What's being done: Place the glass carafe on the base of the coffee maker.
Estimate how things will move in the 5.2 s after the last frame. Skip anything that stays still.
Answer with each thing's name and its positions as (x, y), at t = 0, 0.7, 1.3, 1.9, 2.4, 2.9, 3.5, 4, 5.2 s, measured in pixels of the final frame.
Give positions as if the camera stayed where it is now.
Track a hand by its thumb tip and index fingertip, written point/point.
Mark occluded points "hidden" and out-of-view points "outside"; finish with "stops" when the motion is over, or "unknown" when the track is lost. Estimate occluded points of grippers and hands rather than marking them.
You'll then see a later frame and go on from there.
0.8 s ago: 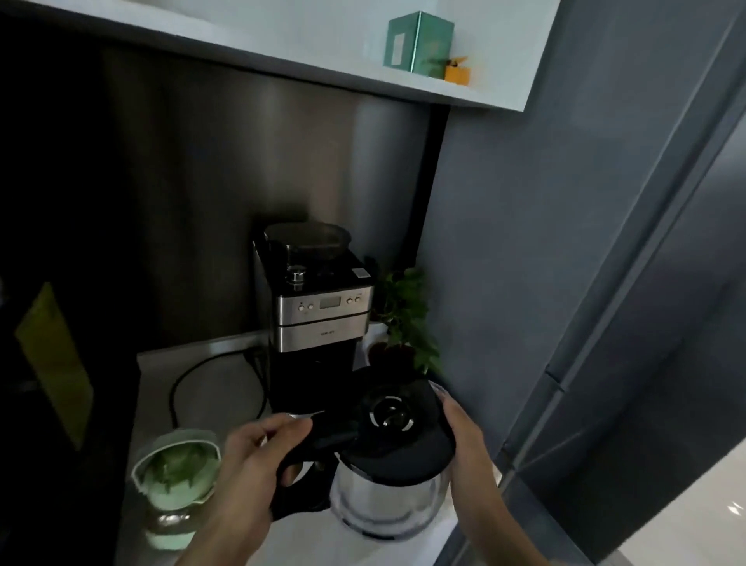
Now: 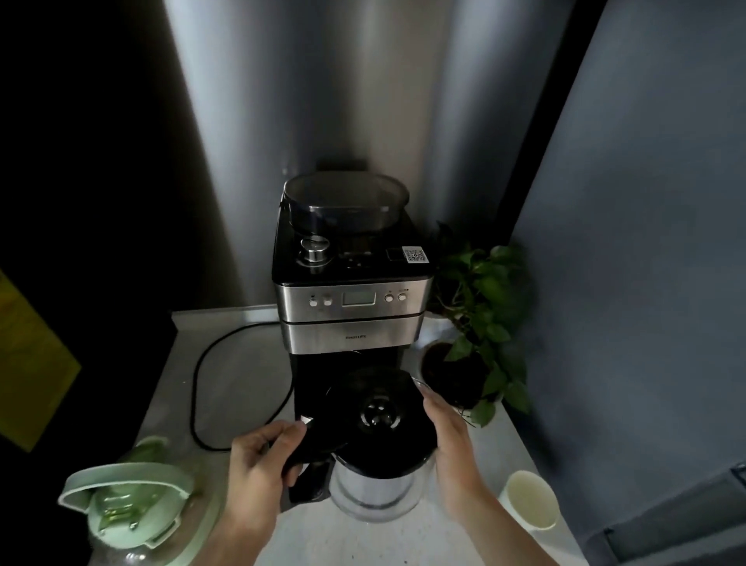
glass carafe with black lid and handle: (377, 448) (363, 406) (356, 397) (351, 386) (345, 382) (346, 384) (346, 384) (344, 381) (348, 372)
left hand: (302, 426)/(298, 464) (297, 388)/(293, 418) (297, 380)/(288, 408) (297, 364)/(295, 385) (291, 360)/(296, 374) (310, 375)/(297, 362) (314, 382)/(295, 364) (314, 378)/(289, 360) (320, 378)/(293, 362)
right hand: (420, 401)/(403, 385) (399, 369)/(385, 355) (389, 362)/(381, 350) (383, 347)/(371, 359) (382, 354)/(372, 350) (383, 347)/(369, 350) (381, 342)/(369, 340) (375, 358)/(381, 366) (371, 348)/(375, 335)

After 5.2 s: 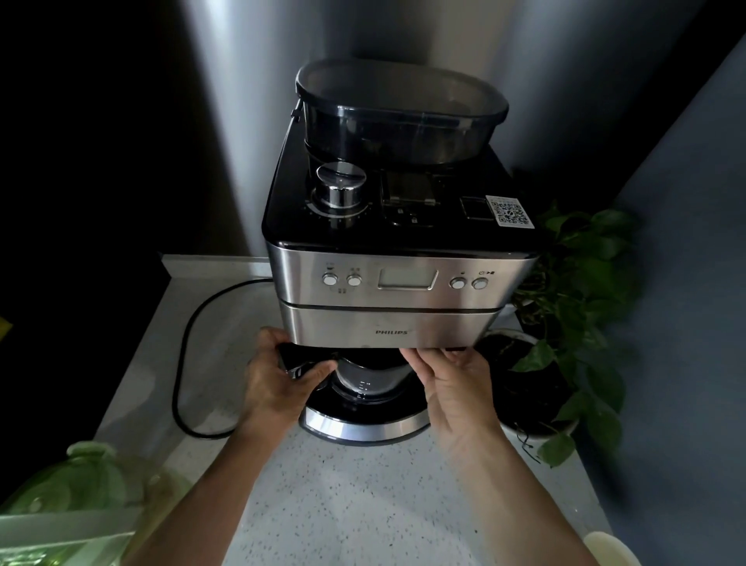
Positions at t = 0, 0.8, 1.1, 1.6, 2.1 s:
left hand: (333, 367)/(298, 343) (333, 367)/(298, 340) (333, 366)/(298, 339) (331, 368)/(302, 339) (282, 333)/(290, 338)
right hand: (408, 342)/(418, 326) (383, 360)/(419, 348) (389, 366)/(421, 349) (394, 354)/(410, 336) (447, 353)/(432, 346)

